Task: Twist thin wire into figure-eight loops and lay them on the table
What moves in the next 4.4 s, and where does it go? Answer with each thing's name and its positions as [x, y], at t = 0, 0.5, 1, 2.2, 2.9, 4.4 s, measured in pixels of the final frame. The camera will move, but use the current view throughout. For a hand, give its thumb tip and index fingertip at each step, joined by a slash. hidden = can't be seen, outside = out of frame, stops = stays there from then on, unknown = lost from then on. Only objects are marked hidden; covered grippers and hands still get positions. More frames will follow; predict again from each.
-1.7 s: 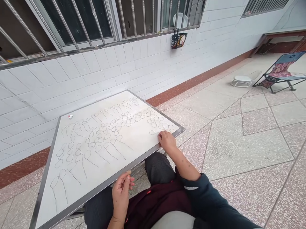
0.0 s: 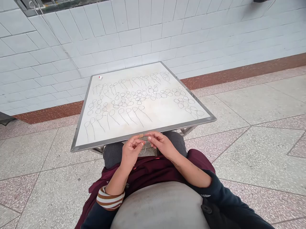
thin wire loop: [145, 142] [143, 142] [143, 142] [141, 142] [141, 141] [133, 140]
left hand: [144, 143]/[143, 136] [141, 140]/[141, 134] [139, 139]/[139, 135] [139, 140]/[138, 135] [131, 137]/[126, 130] [131, 137]/[126, 132]
right hand: [148, 138]/[145, 135] [146, 141]/[147, 140] [145, 140]/[147, 142] [145, 141]/[143, 142] [149, 137]/[149, 134] [136, 144]/[136, 145]

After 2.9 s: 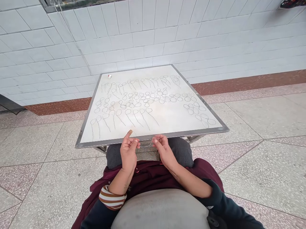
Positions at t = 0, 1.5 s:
thin wire loop: [147, 144] [139, 143]
right hand: [155, 141]/[155, 138] [141, 147]/[140, 147]

